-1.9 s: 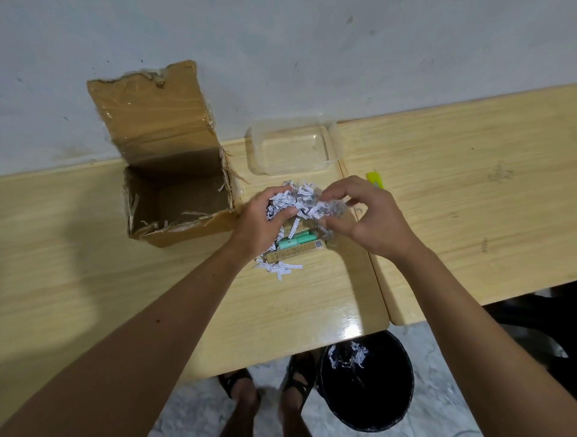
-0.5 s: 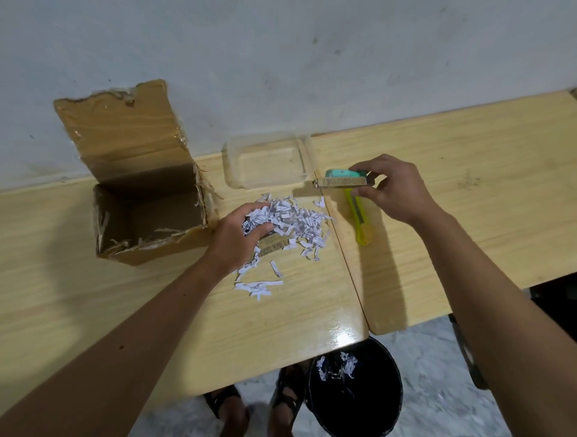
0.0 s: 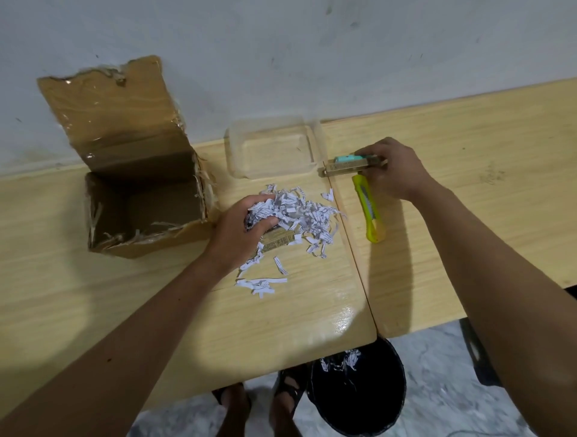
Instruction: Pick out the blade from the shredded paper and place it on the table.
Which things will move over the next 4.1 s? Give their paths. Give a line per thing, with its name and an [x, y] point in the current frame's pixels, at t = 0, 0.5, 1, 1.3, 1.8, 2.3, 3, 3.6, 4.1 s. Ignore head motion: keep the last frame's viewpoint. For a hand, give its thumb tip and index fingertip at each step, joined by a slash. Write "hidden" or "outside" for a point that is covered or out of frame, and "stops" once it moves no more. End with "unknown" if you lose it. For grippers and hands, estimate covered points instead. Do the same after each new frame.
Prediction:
clear and brown blade pack: [279, 240] [279, 240] [280, 236] [280, 240] [304, 235] [354, 150] stops
pile of shredded paper: [293, 216] [290, 212] [283, 201] [284, 203] [292, 205] [303, 215] [308, 216] [304, 213] [299, 208]
left hand: [273, 218]/[272, 199] [273, 217]/[272, 197] [269, 217]/[268, 199] [269, 218]/[271, 201] [269, 215]/[270, 200] [279, 204]/[278, 190] [283, 206]/[283, 189] [288, 219]/[277, 185] [284, 242]/[277, 184]
right hand: [368, 172]/[358, 154] [327, 204]/[317, 196] [288, 245]/[283, 223] [287, 252]/[285, 226] [334, 243]/[325, 218] [372, 161]/[374, 137] [373, 156]/[366, 138] [370, 159]/[368, 139] [318, 246]/[307, 178]

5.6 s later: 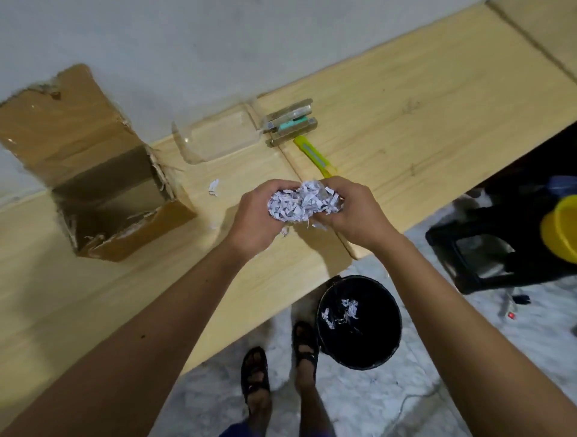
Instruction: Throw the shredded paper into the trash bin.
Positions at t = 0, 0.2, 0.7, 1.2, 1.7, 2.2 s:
pile of shredded paper: [304, 202] [348, 229] [375, 307] [347, 320] stops
left hand: [286, 218]/[298, 189] [349, 253]/[368, 225] [415, 352]/[420, 318] [414, 354]/[414, 316] [390, 309]/[389, 270] [235, 279]/[204, 242]
right hand: [313, 215]/[313, 191] [374, 249]/[378, 227] [426, 352]/[429, 322] [427, 358]/[433, 330] [406, 315]/[412, 290] [276, 262]/[287, 211]

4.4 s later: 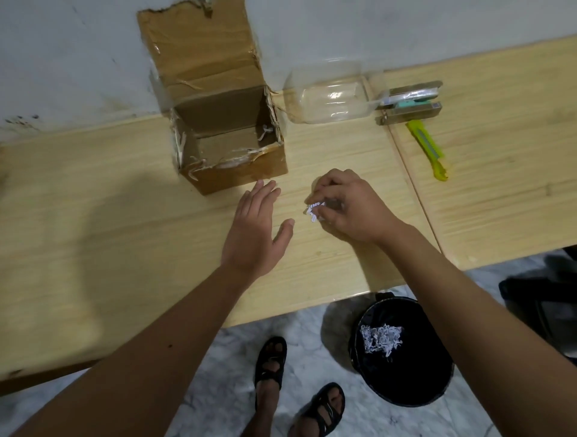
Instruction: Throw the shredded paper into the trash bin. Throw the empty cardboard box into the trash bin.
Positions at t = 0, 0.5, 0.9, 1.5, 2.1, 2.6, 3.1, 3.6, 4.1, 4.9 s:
small bunch of paper scraps: [316, 210] [338, 212] [323, 219] [374, 258] [482, 347] hidden hidden hidden hidden hidden
brown cardboard box: [228, 140] [228, 140] [228, 140] [228, 140] [228, 140] [228, 140] [228, 140] [228, 140] [228, 140] [264, 145]
left hand: [287, 220]/[274, 191] [286, 219]/[272, 191] [285, 220]/[272, 192] [298, 221]/[295, 195] [454, 259]/[456, 227] [454, 262]/[458, 231] [451, 263]/[454, 233] [334, 222]/[339, 198] [177, 130]/[156, 91] [131, 98]/[181, 96]
right hand: [317, 211]/[309, 204] [330, 232]/[341, 185] [315, 231]/[308, 211] [370, 265]/[364, 257] [473, 349]/[472, 341] [460, 369]/[468, 353] [466, 362]/[471, 350] [403, 252]/[409, 230] [237, 153]/[261, 93] [271, 58]/[262, 79]

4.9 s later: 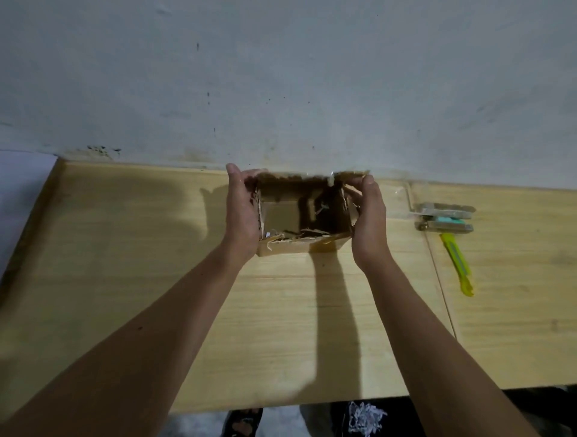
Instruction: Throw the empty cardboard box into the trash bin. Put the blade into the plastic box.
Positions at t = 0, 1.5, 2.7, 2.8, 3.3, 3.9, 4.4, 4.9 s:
blade pack with teal insert: [446, 224] [446, 224] [446, 224] [446, 224] [446, 224] [438, 220] [439, 216] [443, 179]
clear and brown blade pack: [446, 211] [446, 211] [446, 211] [446, 211] [446, 211] [439, 206] [438, 203] [442, 162]
brown cardboard box: [304, 212] [494, 384] [375, 430] stops
left hand: [229, 171]/[268, 176] outside/[561, 383] outside/[515, 395] [511, 406]/[499, 357] [367, 244]/[356, 215] [354, 245]/[340, 216] stops
right hand: [364, 177]/[342, 180] outside outside outside [466, 250]/[484, 234] [432, 228]/[446, 199] [431, 226]/[443, 199] [437, 193]/[446, 160]

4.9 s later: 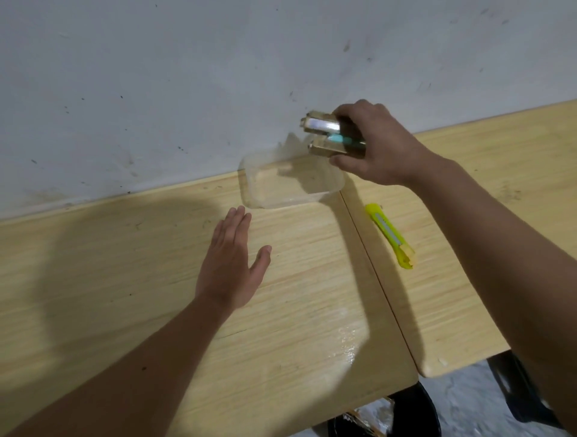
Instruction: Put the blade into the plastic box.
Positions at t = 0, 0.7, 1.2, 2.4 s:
blade pack with teal insert: [335, 145] [286, 187] [291, 190] [291, 190]
clear and brown blade pack: [328, 124] [280, 172] [282, 177] [282, 177]
right hand: [334, 163]/[337, 120] [292, 194]/[283, 161] [296, 187]/[297, 160] [310, 284]/[317, 245]

